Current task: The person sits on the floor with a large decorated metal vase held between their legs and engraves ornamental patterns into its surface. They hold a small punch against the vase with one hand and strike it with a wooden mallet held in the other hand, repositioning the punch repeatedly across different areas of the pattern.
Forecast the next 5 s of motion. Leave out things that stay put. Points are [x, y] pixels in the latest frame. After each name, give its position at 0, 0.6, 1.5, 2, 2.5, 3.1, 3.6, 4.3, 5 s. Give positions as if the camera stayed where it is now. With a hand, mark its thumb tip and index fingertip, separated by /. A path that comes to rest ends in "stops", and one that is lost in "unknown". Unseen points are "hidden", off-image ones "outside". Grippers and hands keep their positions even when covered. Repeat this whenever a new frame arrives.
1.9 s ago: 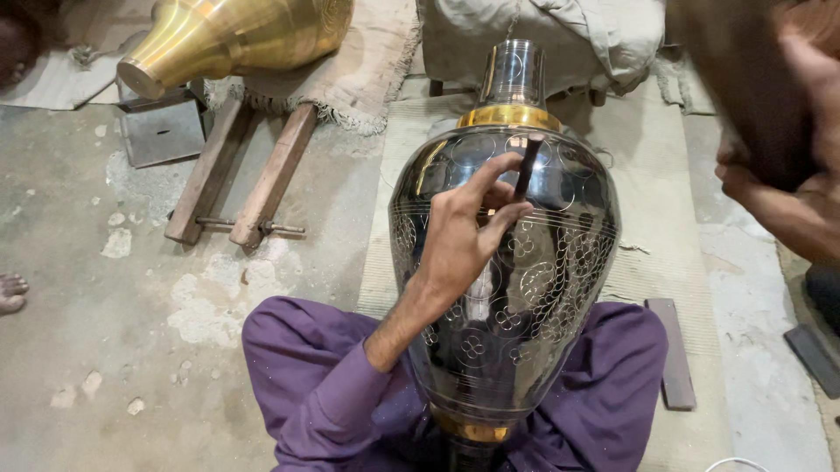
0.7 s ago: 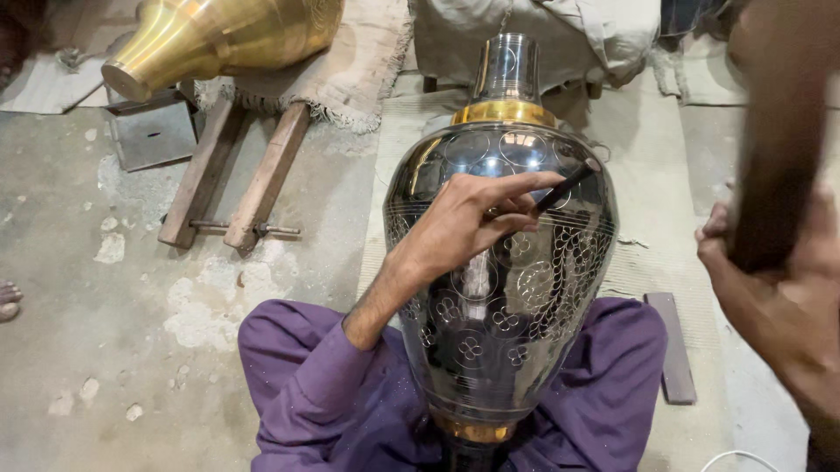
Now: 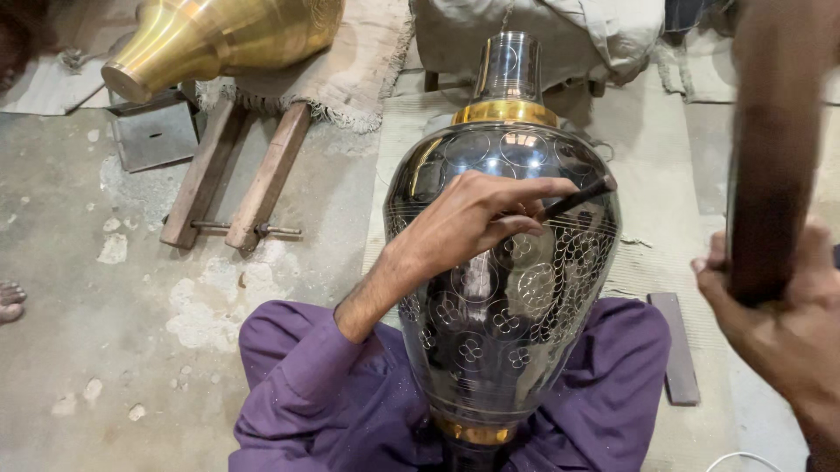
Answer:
small dark metal punch: [575, 199] [590, 222] [591, 207] [589, 206] [581, 195] [551, 176] [507, 172] [492, 187] [570, 204]
flat wooden mallet stick: [777, 144] [683, 240] [784, 201] [786, 234] [787, 199] [645, 145] [579, 123] [487, 68] [788, 147]
left hand: [540, 230]/[576, 180] [542, 233]/[589, 209] [546, 224]/[600, 189] [542, 222]/[590, 185] [543, 222]/[584, 172] [529, 212]/[549, 163] [518, 207]/[504, 164] [512, 212]/[491, 173] [536, 232]/[577, 186]
right hand: [707, 270]/[752, 212] [669, 320]/[706, 285] [698, 303]/[761, 249] [694, 290]/[763, 241] [707, 268]/[783, 196] [738, 228]/[723, 132] [714, 155]/[638, 59] [667, 145]/[584, 53] [712, 255]/[760, 195]

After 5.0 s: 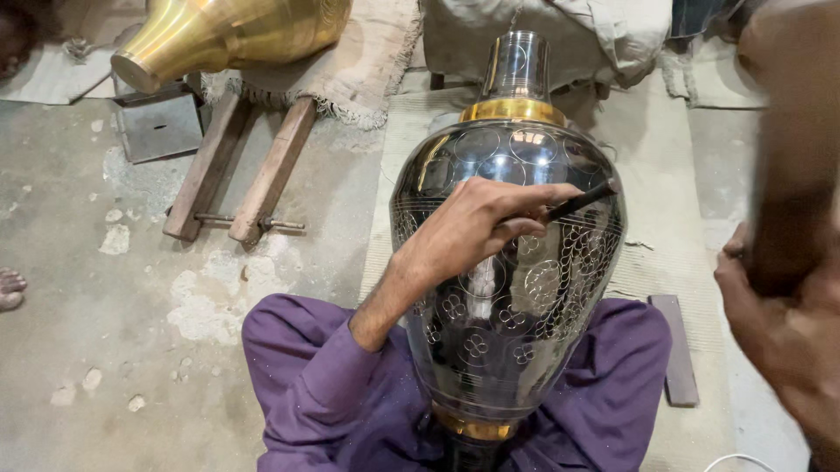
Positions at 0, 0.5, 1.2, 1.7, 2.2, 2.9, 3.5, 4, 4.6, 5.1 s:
small dark metal punch: [576, 203] [590, 263] [576, 188] [580, 193] [569, 190] [554, 174] [520, 178] [480, 198] [476, 205] [476, 210]
flat wooden mallet stick: [794, 151] [771, 335] [640, 237] [714, 196] [654, 180] [742, 86] [600, 137] [472, 60] [448, 128] [429, 131]
left hand: [541, 231]/[584, 186] [542, 240]/[592, 241] [540, 220]/[582, 167] [543, 220]/[583, 173] [537, 222]/[573, 173] [529, 213]/[550, 157] [519, 209]/[519, 165] [505, 219]/[478, 184] [503, 222]/[476, 192] [503, 224]/[472, 195]
right hand: [715, 257]/[764, 198] [683, 315]/[728, 291] [665, 311]/[682, 244] [725, 272]/[768, 230] [725, 250]/[751, 180] [738, 201]/[744, 102] [723, 182]/[676, 85] [653, 129]/[591, 36] [613, 129]/[538, 84] [602, 156]/[538, 107]

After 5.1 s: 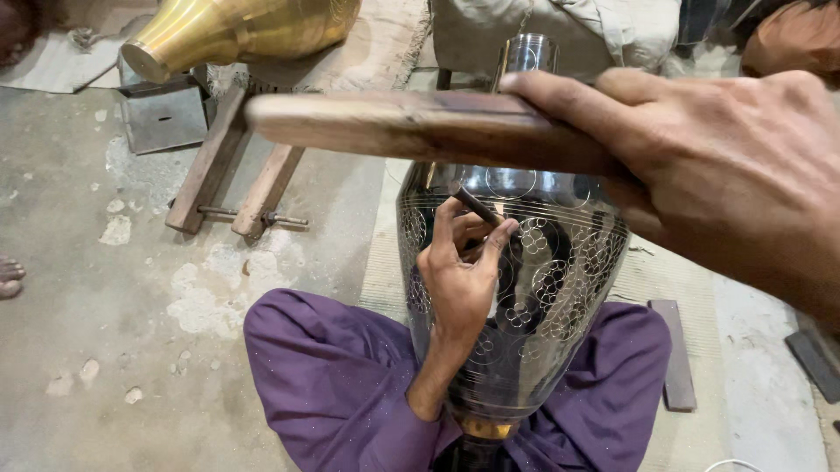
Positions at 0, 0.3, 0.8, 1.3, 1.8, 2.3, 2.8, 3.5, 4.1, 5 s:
small dark metal punch: [482, 210] [499, 193] [554, 194] [589, 236] [579, 230] [549, 183] [546, 184] [525, 181] [502, 190] [591, 262]
flat wooden mallet stick: [440, 128] [519, 112] [633, 137] [664, 234] [663, 244] [647, 213] [731, 105] [589, 96] [580, 119] [674, 286]
left hand: [509, 224]/[479, 195] [516, 221]/[499, 183] [530, 227]/[548, 176] [544, 253]/[588, 222] [534, 229]/[579, 216] [525, 220]/[547, 167] [526, 216]/[543, 168] [519, 223]/[521, 170] [514, 225]/[501, 179] [539, 240]/[592, 244]
right hand: [611, 158]/[549, 108] [665, 145]/[599, 67] [703, 224]/[712, 140] [694, 300]/[736, 270] [668, 314]/[702, 282] [710, 279]/[698, 206] [746, 204]/[740, 119] [702, 175]/[665, 81] [691, 177]/[658, 80] [681, 317]/[702, 305]

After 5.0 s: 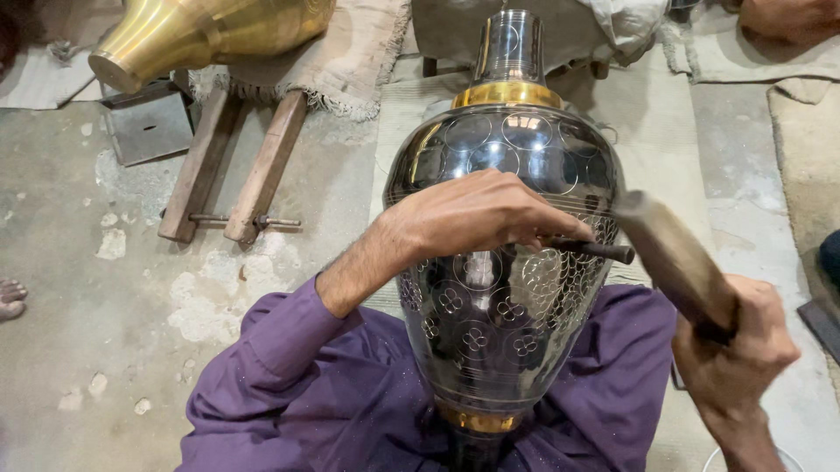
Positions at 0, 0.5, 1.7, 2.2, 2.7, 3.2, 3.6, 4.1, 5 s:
small dark metal punch: [588, 248] [528, 181] [560, 200] [589, 247] [497, 176] [497, 182] [496, 183] [481, 199] [597, 250]
flat wooden mallet stick: [677, 265] [649, 206] [631, 164] [671, 249] [644, 215] [694, 55] [537, 81] [527, 112] [757, 278]
left hand: [533, 228]/[588, 228] [520, 221]/[528, 168] [533, 233]/[559, 181] [548, 258]/[596, 231] [507, 215]/[495, 164] [508, 218]/[496, 168] [505, 218]/[493, 174] [502, 228]/[483, 187] [547, 254]/[606, 231]
right hand: [686, 296]/[707, 283] [673, 286]/[704, 228] [731, 239]/[734, 153] [694, 302]/[721, 268] [706, 283]/[696, 207] [739, 142]/[672, 65] [681, 125]/[608, 35] [687, 143]/[620, 66] [678, 302]/[712, 294]

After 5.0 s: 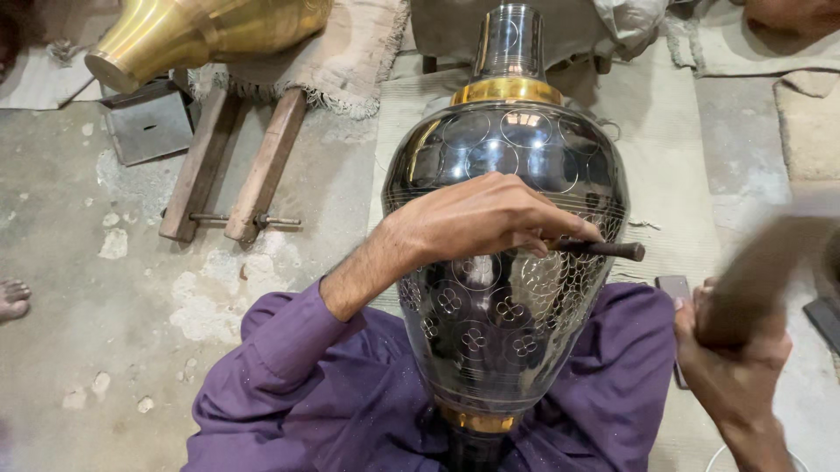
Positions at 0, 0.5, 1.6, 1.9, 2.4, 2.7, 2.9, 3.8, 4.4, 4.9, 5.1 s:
small dark metal punch: [597, 248] [589, 245] [504, 193] [527, 193] [572, 209] [588, 230] [583, 240] [478, 209] [480, 224] [479, 216] [561, 197]
flat wooden mallet stick: [761, 275] [662, 256] [562, 87] [647, 90] [689, 156] [677, 210] [660, 237] [542, 121] [493, 180] [506, 178] [624, 113]
left hand: [547, 252]/[607, 229] [545, 251]/[590, 229] [518, 227]/[502, 178] [524, 231]/[522, 177] [539, 244]/[568, 192] [546, 257]/[587, 215] [545, 260]/[592, 223] [502, 232]/[478, 189] [498, 237]/[470, 207] [497, 224]/[475, 194] [535, 235]/[558, 184]
right hand: [681, 300]/[715, 292] [672, 301]/[701, 291] [727, 179]/[671, 81] [680, 164]/[657, 69] [706, 234]/[733, 190] [713, 292]/[736, 264] [693, 299]/[731, 277] [678, 160]/[619, 69] [626, 164]/[547, 114] [681, 189]/[597, 127] [684, 232]/[712, 160]

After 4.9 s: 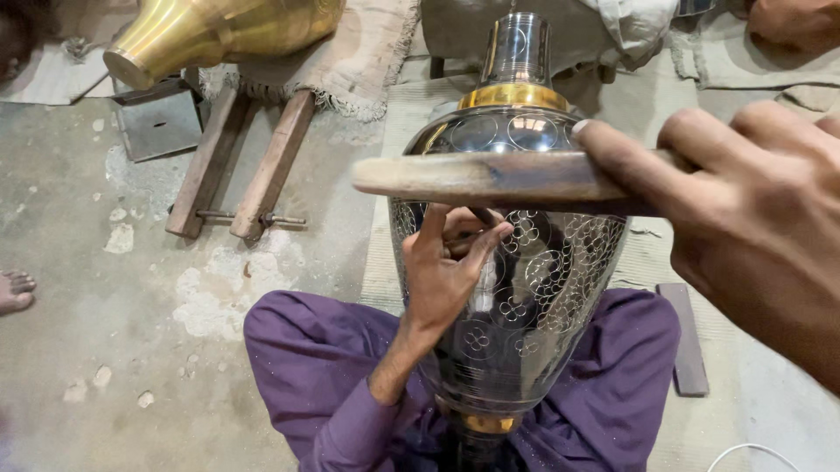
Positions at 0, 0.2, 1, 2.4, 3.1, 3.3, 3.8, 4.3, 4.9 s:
small dark metal punch: [484, 218] [565, 201] [603, 268] [502, 210] [576, 215] [593, 233] [606, 290] [592, 305] [600, 226]
flat wooden mallet stick: [512, 181] [628, 120] [730, 316] [523, 121] [698, 162] [690, 220] [764, 367] [748, 411] [697, 242]
left hand: [502, 226]/[480, 196] [539, 238]/[563, 188] [546, 238]/[599, 249] [520, 235]/[503, 190] [546, 253]/[575, 200] [553, 260]/[597, 217] [554, 267]/[602, 268] [549, 273]/[598, 282] [559, 255]/[606, 205]
right hand: [684, 194]/[602, 132] [686, 238]/[715, 167] [658, 330]/[694, 320] [684, 176]/[643, 108] [717, 252]/[732, 210] [705, 285]/[723, 259] [670, 331]/[709, 326] [661, 341]/[688, 344] [641, 342]/[703, 302]

